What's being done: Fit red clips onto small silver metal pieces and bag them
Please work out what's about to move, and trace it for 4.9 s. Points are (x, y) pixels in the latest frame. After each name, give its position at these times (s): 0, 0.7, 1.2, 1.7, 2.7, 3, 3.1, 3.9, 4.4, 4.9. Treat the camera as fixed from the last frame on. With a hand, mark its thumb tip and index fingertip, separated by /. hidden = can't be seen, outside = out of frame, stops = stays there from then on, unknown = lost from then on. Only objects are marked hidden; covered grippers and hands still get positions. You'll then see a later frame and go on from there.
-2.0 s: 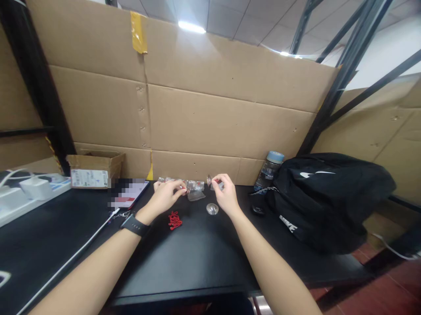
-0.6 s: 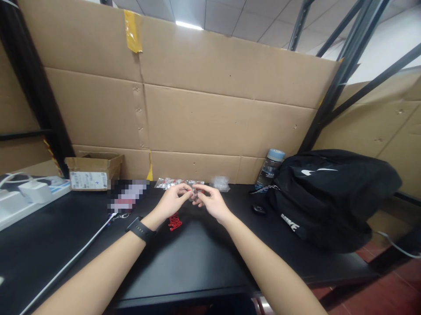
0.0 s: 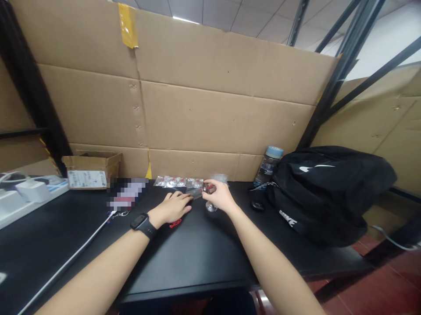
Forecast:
silver metal disc: (209, 187) (198, 203) (193, 203) (192, 200) (191, 198) (190, 196) (191, 197) (191, 201) (192, 197) (191, 194)
small red clip: (206, 188) (197, 203) (194, 203) (194, 199) (191, 199) hidden hidden hidden (193, 197) (193, 194)
small clear plastic bag: (195, 192) (186, 197) (185, 198) (186, 196) (189, 202) (189, 196) (191, 198) (191, 201) (192, 198) (191, 196)
left hand: (191, 207)/(196, 199) (183, 214)/(187, 211) (182, 218)/(186, 216) (187, 215)/(192, 213) (178, 203)/(186, 195) (184, 199)/(183, 200) (186, 198)/(182, 202) (189, 204)/(190, 199) (185, 196)/(186, 186) (188, 197)/(185, 184)
right hand: (204, 195)/(202, 185) (197, 210)/(199, 209) (192, 208)/(193, 204) (194, 204)/(196, 201) (201, 199)/(198, 196) (197, 200)/(197, 200) (198, 199)/(199, 201) (196, 206)/(192, 200) (199, 200)/(198, 189) (198, 197)/(199, 187)

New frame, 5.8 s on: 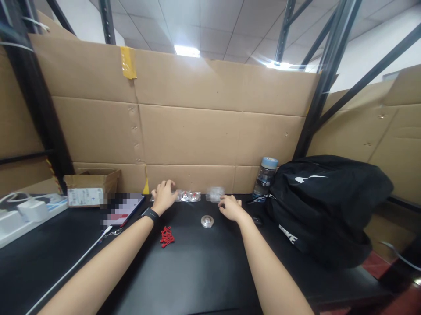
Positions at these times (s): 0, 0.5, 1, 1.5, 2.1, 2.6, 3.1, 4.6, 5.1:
silver metal disc: hidden hidden hidden (205, 219) (208, 216) (199, 211) (192, 204) (186, 201) (187, 201)
small red clip: hidden hidden hidden hidden (174, 224) (180, 211) (183, 206) (184, 201) (186, 201)
small clear plastic bag: hidden (212, 194) (201, 194) (181, 211) stops
left hand: (176, 190)/(175, 186) (171, 202)/(174, 198) (166, 201)/(169, 200) (165, 228)/(166, 229) (169, 225)/(170, 227) (181, 212)/(183, 209) (183, 209)/(183, 207) (182, 202)/(184, 204) (183, 201)/(185, 202)
right hand: (222, 208)/(219, 209) (215, 208)/(212, 205) (203, 207)/(199, 197) (203, 226)/(198, 214) (208, 229)/(201, 216) (200, 221)/(195, 205) (190, 215)/(189, 199) (183, 211)/(188, 202) (189, 202)/(189, 204)

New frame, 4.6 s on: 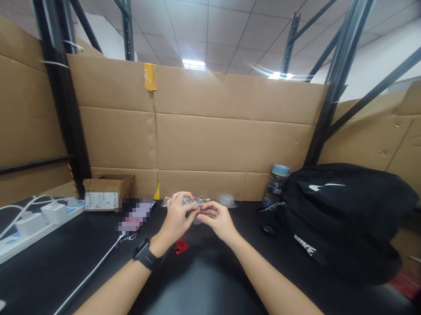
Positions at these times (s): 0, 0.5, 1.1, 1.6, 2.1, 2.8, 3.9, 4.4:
silver metal disc: (201, 208) (202, 208) (217, 208) (231, 223) hidden hidden hidden hidden
small red clip: (199, 207) (201, 208) (212, 214) hidden hidden hidden hidden hidden
silver metal disc: hidden hidden (220, 229) (220, 229) (218, 228) (206, 211) (200, 207) (200, 207)
small red clip: hidden hidden hidden (182, 236) (185, 235) (195, 213) (198, 208) (199, 208)
left hand: (197, 208)/(198, 211) (198, 208)/(199, 209) (192, 210)/(195, 210) (183, 237)/(186, 237) (182, 232)/(181, 235) (196, 213)/(197, 213) (196, 209)/(198, 208) (197, 209)/(198, 208)
right hand: (199, 218)/(203, 209) (205, 209)/(203, 211) (217, 207)/(216, 210) (233, 216)/(231, 217) (221, 238)/(213, 223) (207, 222)/(207, 205) (200, 220)/(204, 202) (200, 218)/(204, 203)

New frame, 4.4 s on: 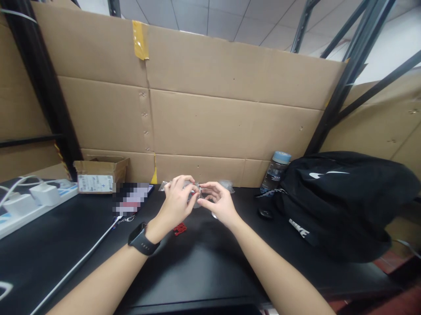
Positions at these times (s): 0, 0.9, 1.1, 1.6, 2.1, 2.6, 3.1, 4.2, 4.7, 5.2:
left hand: (195, 193)/(197, 193) (194, 193)/(197, 193) (195, 193)/(197, 193) (198, 192)/(198, 191) (197, 191)/(199, 193) (197, 192)/(198, 193) (196, 192)/(197, 193) (202, 201)/(203, 194) (199, 203)/(197, 205) (195, 196)/(193, 200)
right hand: (199, 202)/(204, 187) (199, 204)/(200, 191) (199, 203)/(201, 189) (205, 197)/(208, 185) (202, 201)/(205, 187) (200, 203)/(205, 190) (203, 194)/(201, 193) (205, 196)/(206, 200) (217, 194)/(216, 195) (233, 203)/(232, 204)

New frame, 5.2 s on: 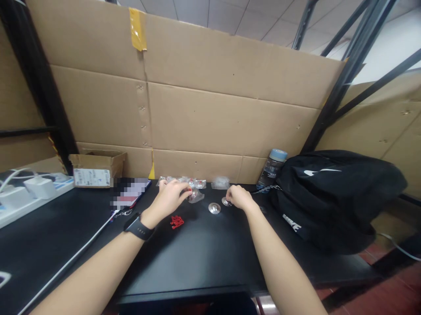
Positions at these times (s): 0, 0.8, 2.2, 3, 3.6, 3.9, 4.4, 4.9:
silver metal disc: (226, 201) (199, 192) (198, 203) (196, 198) (194, 200) (194, 195) (187, 198) (188, 200)
small red clip: hidden hidden (197, 205) (193, 197) (195, 200) hidden hidden hidden
small clear plastic bag: (196, 197) (196, 197) (189, 200) (189, 201) (191, 206) (192, 195) (186, 197) (186, 200)
silver metal disc: (191, 187) (196, 189) (199, 203) (196, 198) (194, 200) (194, 195) (188, 198) (188, 200)
left hand: (192, 192)/(190, 195) (197, 190)/(197, 193) (188, 217)/(196, 210) (185, 219)/(194, 217) (184, 205)/(187, 202) (186, 198)/(185, 199) (179, 197)/(179, 191) (178, 199)/(188, 191)
right hand: (229, 199)/(228, 200) (200, 189)/(196, 182) (199, 209)/(199, 201) (196, 199)/(202, 197) (199, 206)/(198, 201) (201, 198)/(200, 196) (195, 202)/(194, 183) (192, 206)/(190, 199)

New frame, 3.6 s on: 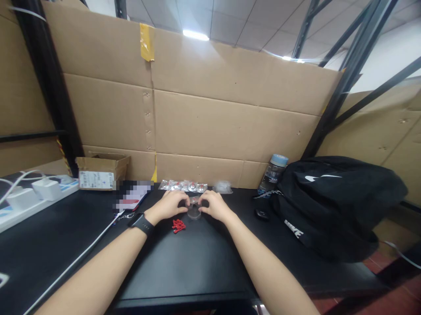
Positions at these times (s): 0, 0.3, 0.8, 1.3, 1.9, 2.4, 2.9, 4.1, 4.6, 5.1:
silver metal disc: (195, 204) (196, 198) (189, 202) (190, 203) (192, 200) (187, 199) hidden hidden hidden hidden
small red clip: (197, 204) hidden hidden hidden (193, 201) (188, 200) hidden hidden hidden hidden
small clear plastic bag: (194, 209) (194, 198) (189, 201) (189, 203) (193, 200) (185, 199) (173, 187) hidden hidden hidden
silver metal disc: (195, 204) (196, 198) (189, 202) (190, 203) (192, 200) (187, 199) hidden hidden hidden hidden
silver metal disc: hidden hidden hidden hidden hidden hidden (215, 211) (214, 210) (214, 210) (203, 190)
small red clip: hidden hidden hidden hidden hidden hidden hidden (178, 222) (184, 213) (191, 193)
left hand: (186, 209)/(188, 206) (188, 201)/(187, 202) (181, 200)/(181, 195) (180, 202)/(190, 194) (184, 199)/(187, 190) (181, 197)/(180, 189) (175, 189)/(173, 187) (178, 222)/(179, 222) (181, 213)/(182, 215) (192, 195)/(193, 192)
right hand: (200, 210)/(200, 204) (202, 201)/(202, 200) (197, 206)/(196, 187) (193, 209)/(192, 202) (201, 204)/(196, 192) (204, 200)/(202, 190) (232, 197)/(227, 197) (215, 221)/(209, 207) (216, 216)/(210, 206) (201, 199)/(206, 182)

